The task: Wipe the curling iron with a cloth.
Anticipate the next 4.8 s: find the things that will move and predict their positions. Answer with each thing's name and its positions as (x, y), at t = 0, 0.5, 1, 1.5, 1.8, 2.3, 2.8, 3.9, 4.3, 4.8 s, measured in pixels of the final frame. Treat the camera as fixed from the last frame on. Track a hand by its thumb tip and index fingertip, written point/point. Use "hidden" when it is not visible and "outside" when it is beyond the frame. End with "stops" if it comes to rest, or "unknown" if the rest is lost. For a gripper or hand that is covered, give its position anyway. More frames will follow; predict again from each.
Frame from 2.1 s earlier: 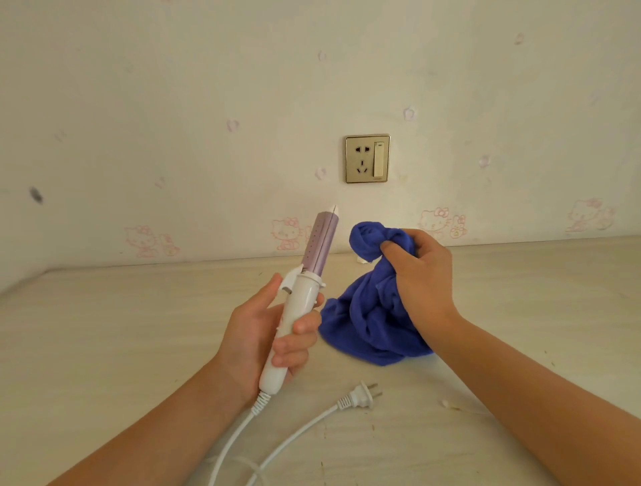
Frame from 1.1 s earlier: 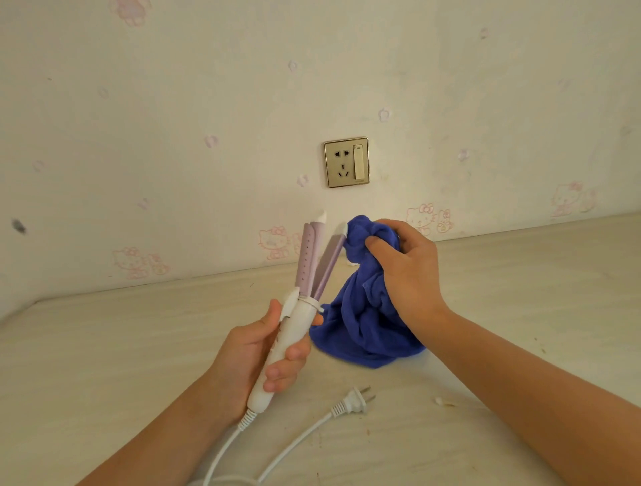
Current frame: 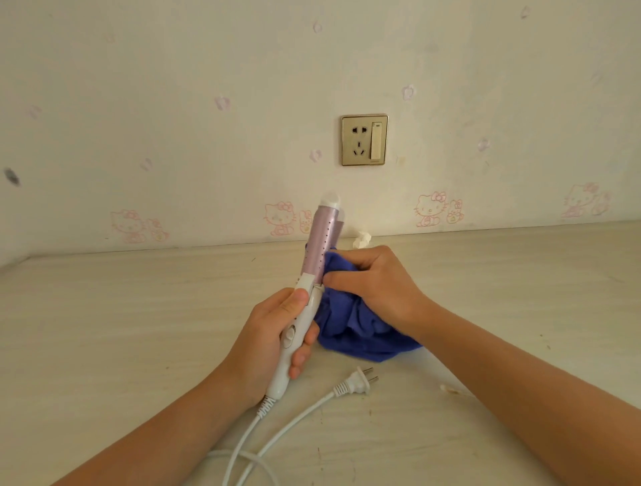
white and purple curling iron: (304, 299) (309, 299) (312, 299) (316, 299) (310, 295) (310, 296) (311, 298) (297, 282) (268, 311) (273, 309)
blue cloth: (356, 316) (363, 311) (366, 307) (371, 300) (360, 315) (360, 317) (364, 318) (406, 272) (402, 286) (418, 283)
left hand: (306, 292)/(316, 314) (310, 292)/(316, 316) (314, 291)/(320, 315) (316, 292)/(321, 318) (309, 290)/(319, 311) (310, 290)/(318, 315) (310, 292)/(317, 317) (302, 283)/(297, 297) (296, 335)/(278, 308) (373, 343)/(366, 338)
right hand: (330, 274)/(320, 271) (342, 257)/(333, 253) (349, 250)/(339, 239) (361, 237)/(352, 226) (337, 269)/(325, 259) (335, 274)/(321, 259) (336, 274)/(323, 262) (417, 205)/(407, 190) (390, 255)/(395, 268) (431, 238)/(426, 236)

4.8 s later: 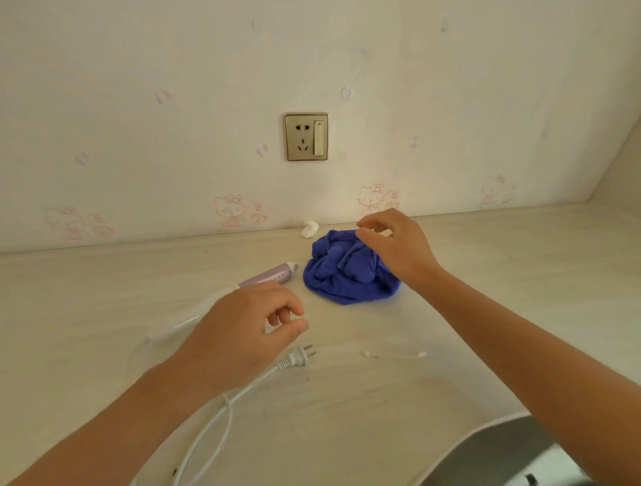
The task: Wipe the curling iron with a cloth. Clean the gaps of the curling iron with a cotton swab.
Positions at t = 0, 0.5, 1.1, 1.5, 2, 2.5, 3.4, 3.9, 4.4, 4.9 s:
white and purple curling iron: (222, 297) (222, 297) (222, 297) (222, 297) (222, 297) (226, 296) (208, 292) (215, 298) stops
cotton swab: (395, 357) (395, 357) (348, 320) (345, 334) (350, 329) (314, 325) (257, 283) (242, 280) (238, 291) (238, 291)
left hand: (304, 324)/(301, 320) (388, 351)/(388, 354) (341, 321)/(340, 334) (341, 331)/(339, 338) (350, 316)/(339, 331) (260, 299)/(244, 273) (196, 283)/(226, 290) (207, 287)/(235, 296) stops
right hand: (361, 230)/(357, 228) (415, 353)/(416, 354) (358, 326)/(354, 334) (352, 337)/(379, 349) (361, 325)/(383, 348) (333, 329)/(347, 350) (259, 284)/(255, 292) (246, 286)/(237, 285) (240, 295)/(233, 296) (241, 294)/(235, 295)

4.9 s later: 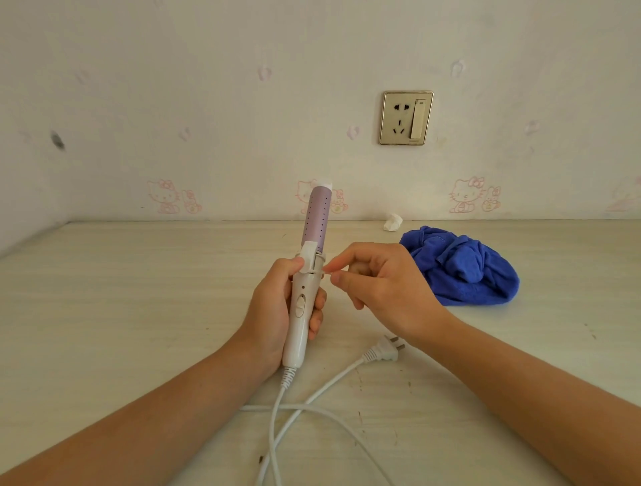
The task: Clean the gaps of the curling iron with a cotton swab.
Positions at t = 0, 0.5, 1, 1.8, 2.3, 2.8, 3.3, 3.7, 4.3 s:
white and purple curling iron: (307, 278) (308, 277) (303, 273) (316, 259) (322, 255) (327, 263) (326, 263) (328, 265) (322, 261)
cotton swab: (327, 275) (327, 274) (318, 284) (322, 287) (345, 262) (344, 267) (339, 270) (344, 265) (330, 326)
left hand: (305, 260)/(329, 273) (308, 260)/(326, 273) (299, 268)/(322, 289) (305, 255)/(340, 279) (305, 241)/(345, 276) (305, 242)/(351, 277) (304, 242)/(350, 276) (301, 246)/(343, 272) (294, 247)/(337, 267)
right hand: (335, 275)/(330, 274) (335, 272)/(330, 275) (328, 288)/(322, 286) (331, 288)/(328, 287) (353, 265)/(346, 260) (351, 271)/(347, 271) (349, 270)/(344, 271) (353, 267)/(348, 267) (340, 324)/(334, 327)

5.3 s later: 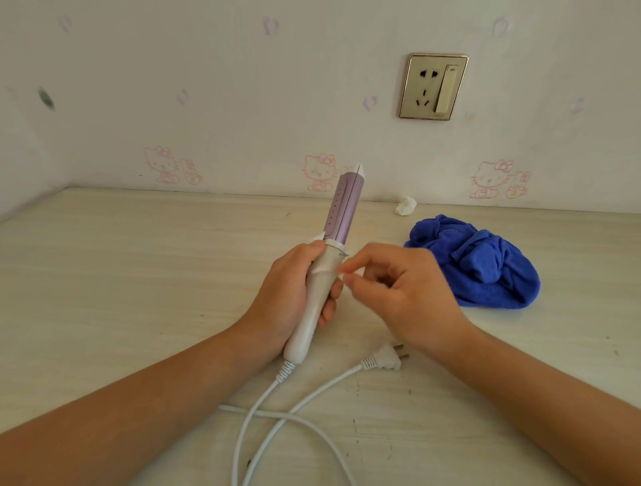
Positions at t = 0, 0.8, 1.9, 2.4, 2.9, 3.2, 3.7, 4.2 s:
white and purple curling iron: (327, 266) (326, 268) (351, 241) (348, 238) (364, 254) (364, 249) (364, 248) (360, 256)
cotton swab: (339, 275) (343, 265) (360, 285) (351, 297) (382, 237) (386, 236) (390, 237) (386, 244)
left hand: (322, 240)/(337, 270) (318, 243)/(341, 272) (338, 222)/(359, 234) (335, 223)/(358, 231) (355, 237)/(378, 238) (353, 231)/(380, 233) (352, 230)/(376, 229) (363, 232)/(375, 240)
right hand: (349, 276)/(343, 279) (350, 270)/(348, 272) (368, 290)/(366, 293) (362, 299)/(360, 301) (393, 244)/(387, 244) (392, 245)/(387, 244) (398, 243)/(393, 244) (396, 247)/(391, 248)

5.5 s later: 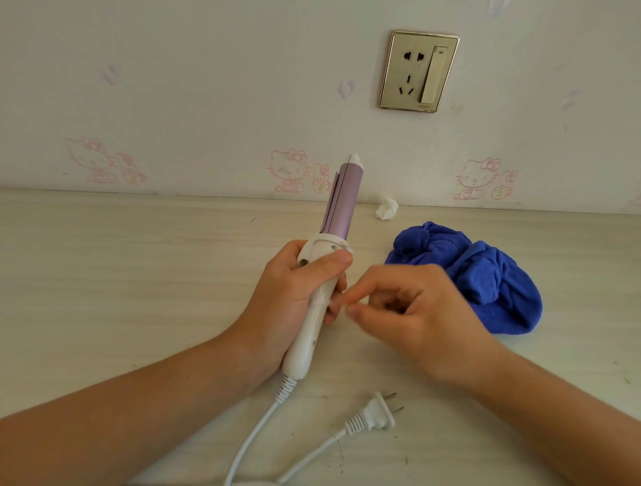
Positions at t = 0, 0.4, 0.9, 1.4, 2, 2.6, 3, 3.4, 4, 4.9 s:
white and purple curling iron: (324, 270) (325, 265) (324, 265) (331, 264) (325, 269) (330, 272) (340, 277) (336, 275) (336, 278) (326, 279)
cotton swab: (340, 305) (319, 353) (335, 311) (338, 307) (349, 288) (367, 259) (357, 271) (355, 274) (365, 265) (333, 315)
left hand: (351, 254)/(343, 257) (347, 253)/(344, 261) (345, 246)/(342, 250) (341, 243)/(355, 260) (328, 241)/(355, 270) (330, 280)/(355, 262) (350, 295)/(362, 268) (361, 292)/(359, 265) (352, 281)/(364, 274) (335, 248)/(350, 278)
right hand: (350, 306)/(344, 309) (333, 351)/(327, 357) (348, 309)/(339, 314) (350, 313)/(340, 316) (360, 293)/(355, 297) (375, 267)/(373, 270) (372, 273)/(365, 275) (370, 275)/(365, 278) (374, 269)/(372, 272) (347, 313)/(340, 321)

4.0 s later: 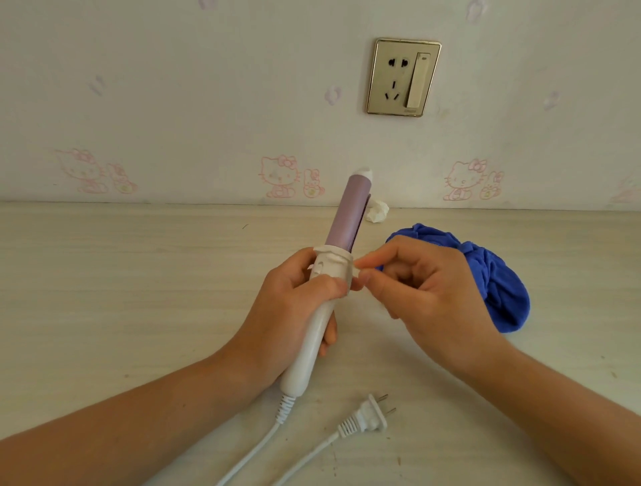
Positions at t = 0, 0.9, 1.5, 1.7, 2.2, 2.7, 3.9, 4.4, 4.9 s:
white and purple curling iron: (327, 283) (317, 283) (312, 278) (313, 276) (323, 277) (318, 279) (319, 275) stops
cotton swab: (355, 269) (324, 320) (325, 320) (318, 339) (357, 268) (346, 282) (344, 285) (335, 295) (331, 306)
left hand: (342, 285)/(354, 277) (325, 253)/(339, 282) (318, 259)/(342, 269) (321, 260)/(335, 260) (330, 258)/(345, 268) (333, 255)/(342, 265) (327, 248)/(341, 264) (315, 246)/(329, 263) (334, 251)/(337, 264)
right hand: (364, 273)/(361, 275) (338, 317)/(331, 325) (335, 323)/(329, 332) (331, 337)/(326, 343) (364, 272)/(361, 278) (353, 285)/(350, 289) (350, 288)/(354, 296) (347, 297)/(347, 300) (341, 308)/(341, 312)

